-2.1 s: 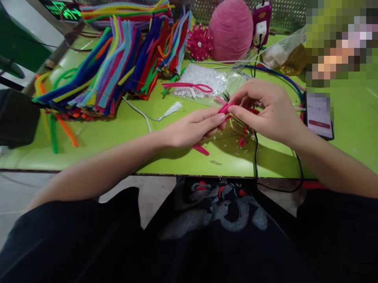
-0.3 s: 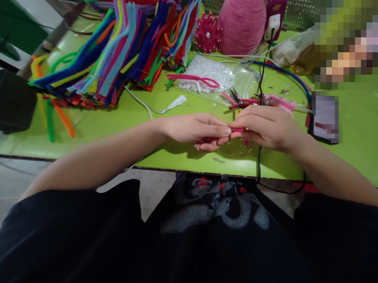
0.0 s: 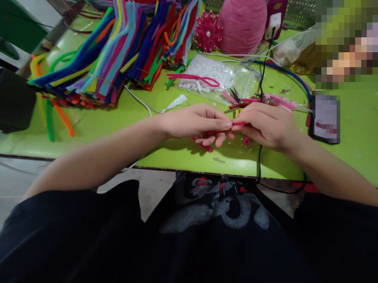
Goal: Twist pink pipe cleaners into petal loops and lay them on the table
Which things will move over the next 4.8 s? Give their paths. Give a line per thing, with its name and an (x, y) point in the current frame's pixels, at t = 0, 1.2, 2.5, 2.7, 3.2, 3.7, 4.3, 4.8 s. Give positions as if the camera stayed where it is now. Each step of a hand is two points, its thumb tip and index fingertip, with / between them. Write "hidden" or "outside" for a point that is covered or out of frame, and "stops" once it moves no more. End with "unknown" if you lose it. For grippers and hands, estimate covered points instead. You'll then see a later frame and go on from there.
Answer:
pink pipe cleaner petal: (234, 125) (235, 121) (233, 126) (220, 125) (221, 120) (235, 129) (233, 125) (230, 119)
left hand: (248, 134)/(228, 142) (239, 125)/(228, 133) (234, 130)/(226, 131) (229, 131)/(222, 133) (237, 124)/(225, 129) (229, 132)/(222, 139) (236, 129)/(224, 133) (228, 137)/(218, 145)
right hand: (233, 130)/(229, 129) (242, 120)/(238, 127) (237, 127)/(233, 131) (237, 123)/(234, 133) (239, 122)/(239, 132) (231, 130)/(240, 136) (240, 127)/(228, 131) (233, 136)/(233, 143)

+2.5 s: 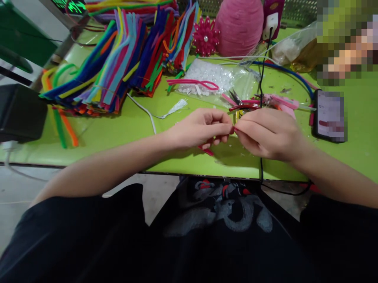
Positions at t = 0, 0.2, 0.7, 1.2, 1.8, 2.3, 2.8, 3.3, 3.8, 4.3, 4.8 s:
pink pipe cleaner petal: (233, 128) (220, 128) (221, 123) (235, 132) (232, 127) (229, 122) (226, 116) (230, 117) (234, 122) (231, 125) (231, 129)
left hand: (234, 133)/(227, 133) (229, 133)/(222, 136) (236, 127)/(225, 132) (229, 135)/(223, 142) (236, 131)/(224, 136) (228, 140)/(219, 148) (234, 120)/(224, 125) (237, 111)/(220, 121) (244, 117)/(220, 125) (231, 123)/(220, 124) (230, 123)/(220, 127)
right hand: (236, 129)/(233, 134) (236, 126)/(234, 135) (239, 125)/(239, 134) (230, 132)/(240, 139) (240, 130)/(229, 133) (233, 139)/(234, 145) (237, 124)/(238, 131) (224, 131)/(237, 134) (225, 132)/(242, 133) (226, 133)/(239, 138) (224, 129)/(235, 143)

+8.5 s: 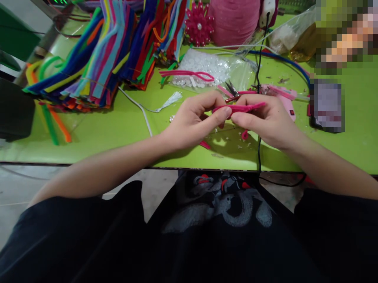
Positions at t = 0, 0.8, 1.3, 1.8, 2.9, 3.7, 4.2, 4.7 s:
pink pipe cleaner petal: (241, 108) (239, 107) (242, 113) (238, 108) (238, 109) (225, 107) (222, 114) (220, 109)
left hand: (246, 109)/(220, 124) (239, 105)/(217, 121) (233, 123)/(224, 129) (241, 122)/(228, 132) (246, 118)/(228, 136) (223, 104)/(205, 118) (236, 113)/(214, 131) (231, 101)/(216, 125)
right hand: (229, 121)/(242, 126) (224, 117)/(235, 118) (227, 126)/(238, 124) (230, 105)/(243, 115) (245, 105)/(248, 117) (221, 115)/(232, 128) (214, 135)/(227, 147) (339, 68)/(344, 65)

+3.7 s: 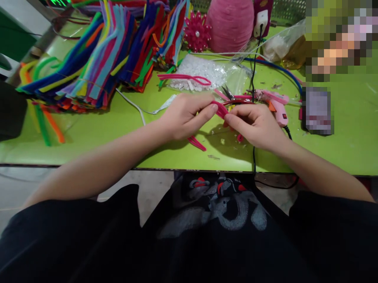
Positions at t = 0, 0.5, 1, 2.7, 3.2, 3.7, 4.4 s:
pink pipe cleaner petal: (221, 110) (219, 117) (217, 112) (228, 70) (230, 66) (229, 85) (232, 86)
red and yellow scissors: (236, 101) (236, 101) (236, 101) (252, 90) (264, 90) (256, 99) (244, 113)
left hand: (219, 107)/(202, 120) (232, 116)/(211, 133) (227, 105)/(213, 128) (236, 76)/(223, 91) (234, 80)/(226, 89) (226, 92)/(227, 102) (225, 95)/(228, 103)
right hand: (217, 118)/(228, 131) (210, 137)/(223, 149) (327, 76)/(331, 74) (250, 111)/(253, 105) (246, 101)/(254, 102) unknown

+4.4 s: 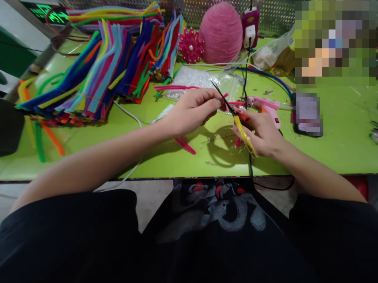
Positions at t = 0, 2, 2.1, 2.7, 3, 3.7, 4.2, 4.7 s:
pink pipe cleaner petal: (224, 97) (194, 117) stops
long looped pink pipe cleaner: (178, 87) (178, 87) (178, 87) (182, 88) (210, 80) (237, 87) (239, 94) (223, 98)
left hand: (219, 103)/(222, 111) (170, 105)/(172, 99) (166, 124)/(168, 116) (175, 103)/(181, 93) (197, 90)/(200, 94) (225, 110)/(222, 115) (232, 114)/(225, 123) (220, 91)/(217, 104)
right hand: (228, 129)/(240, 129) (324, 55)/(320, 53) (304, 59)/(303, 57) (258, 105)/(264, 110) (243, 96)/(236, 80) (228, 95)/(227, 91) (229, 88)/(228, 96) (238, 78)/(240, 97)

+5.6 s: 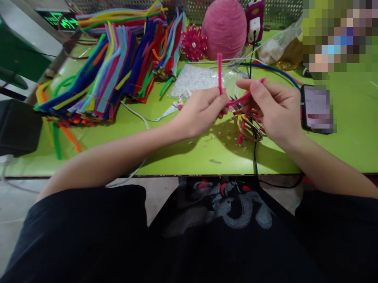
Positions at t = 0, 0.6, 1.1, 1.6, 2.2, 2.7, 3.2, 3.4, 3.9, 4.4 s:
long looped pink pipe cleaner: (229, 101) (237, 105) (241, 99) (244, 99) (232, 108) (225, 114) (223, 118) (224, 119) (220, 128) (219, 131)
left hand: (226, 95)/(223, 112) (229, 119)/(218, 133) (243, 107)/(233, 122) (237, 106)/(233, 120) (232, 117)/(228, 132) (240, 118)/(209, 140) (243, 122)/(217, 142) (241, 125)/(213, 143) (229, 130)/(216, 152) (230, 133)/(212, 154)
right hand: (242, 81)/(235, 85) (230, 95)/(225, 103) (239, 85)/(236, 93) (245, 82)/(240, 95) (223, 109)/(227, 115) (220, 122)/(226, 120) (221, 118)/(231, 120) (220, 122)/(229, 119) (219, 126)/(231, 123) (226, 125)/(241, 128)

